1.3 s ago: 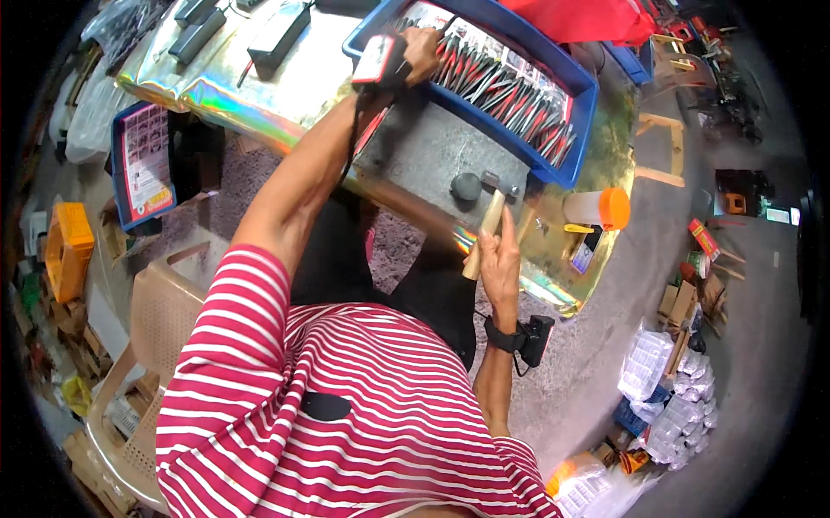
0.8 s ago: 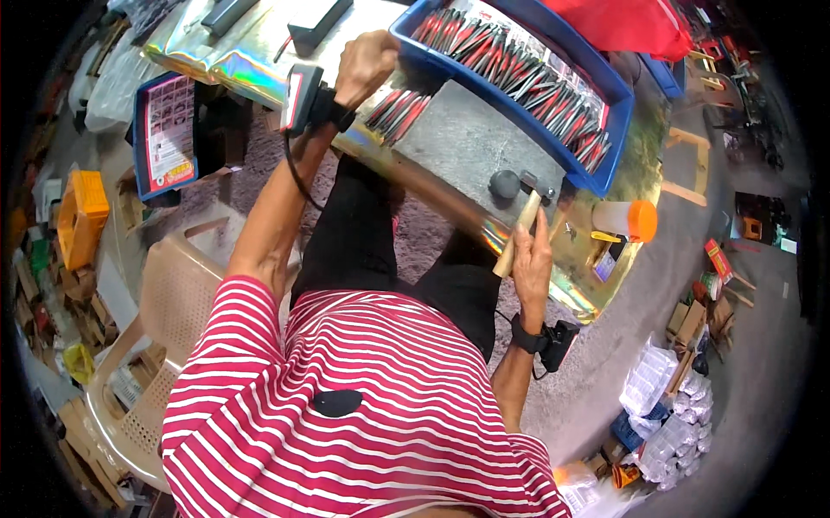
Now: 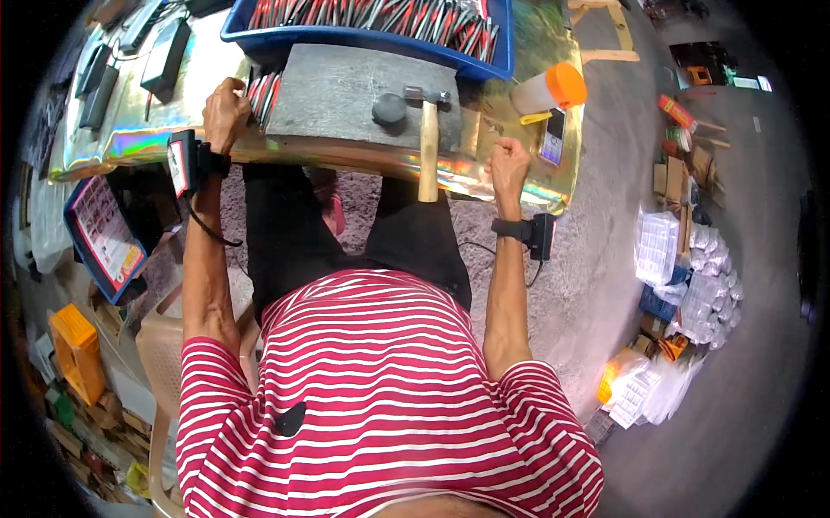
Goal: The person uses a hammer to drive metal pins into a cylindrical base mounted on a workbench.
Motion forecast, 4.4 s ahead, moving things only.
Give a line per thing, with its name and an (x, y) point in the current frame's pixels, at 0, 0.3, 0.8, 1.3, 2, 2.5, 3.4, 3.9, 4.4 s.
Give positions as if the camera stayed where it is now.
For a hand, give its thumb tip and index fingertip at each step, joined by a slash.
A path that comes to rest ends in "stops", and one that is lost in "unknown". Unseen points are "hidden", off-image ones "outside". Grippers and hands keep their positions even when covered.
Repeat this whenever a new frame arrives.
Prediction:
red and black metal tweezers: hidden (232, 84) (311, 84) (355, 99) (360, 106) (357, 112) (358, 122) (360, 125) (370, 108)
left hand: (239, 96)/(239, 89) (236, 92)/(227, 82) (308, 93)/(309, 75) (353, 109)/(354, 86) (360, 120)/(365, 95) (357, 123)/(362, 102) (359, 129)/(362, 111) (362, 130)/(363, 118) (373, 111)/(375, 108)
right hand: (495, 145)/(493, 143) (498, 134)/(496, 134) (489, 129)/(496, 138) (493, 135)/(498, 142) (499, 141)/(499, 142) (494, 139)/(498, 141) (492, 140)/(498, 141) (502, 141)/(501, 144) (495, 135)/(495, 127)

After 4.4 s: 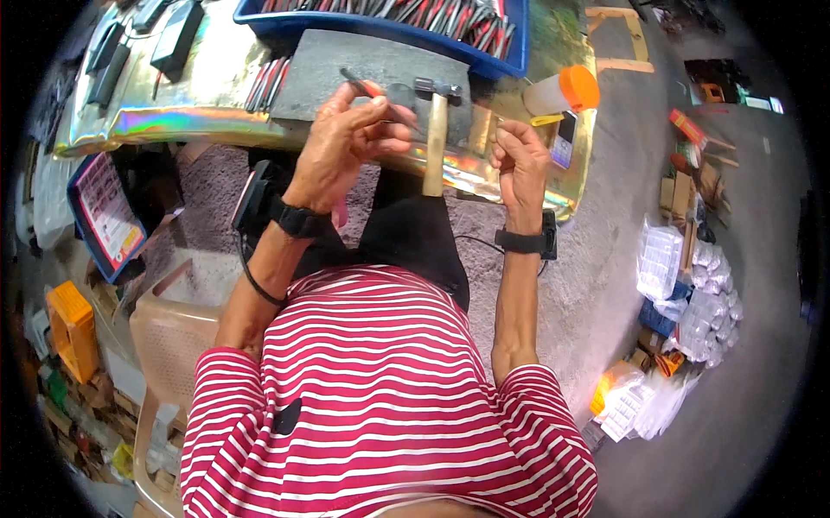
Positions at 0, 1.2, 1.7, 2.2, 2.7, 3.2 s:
red and black metal tweezers: (377, 96) (381, 109) (390, 98) (379, 88) (386, 70) (386, 68)
left hand: (380, 99)/(383, 95) (369, 101)/(383, 98) (388, 98)/(398, 100) (399, 104)/(397, 101) (401, 81)/(397, 78) (401, 83)/(398, 78)
right hand: (504, 132)/(505, 125) (427, 133)/(426, 116) (431, 140)/(434, 127) (414, 133)/(420, 124) (421, 124)/(425, 109) (467, 155)/(470, 147)

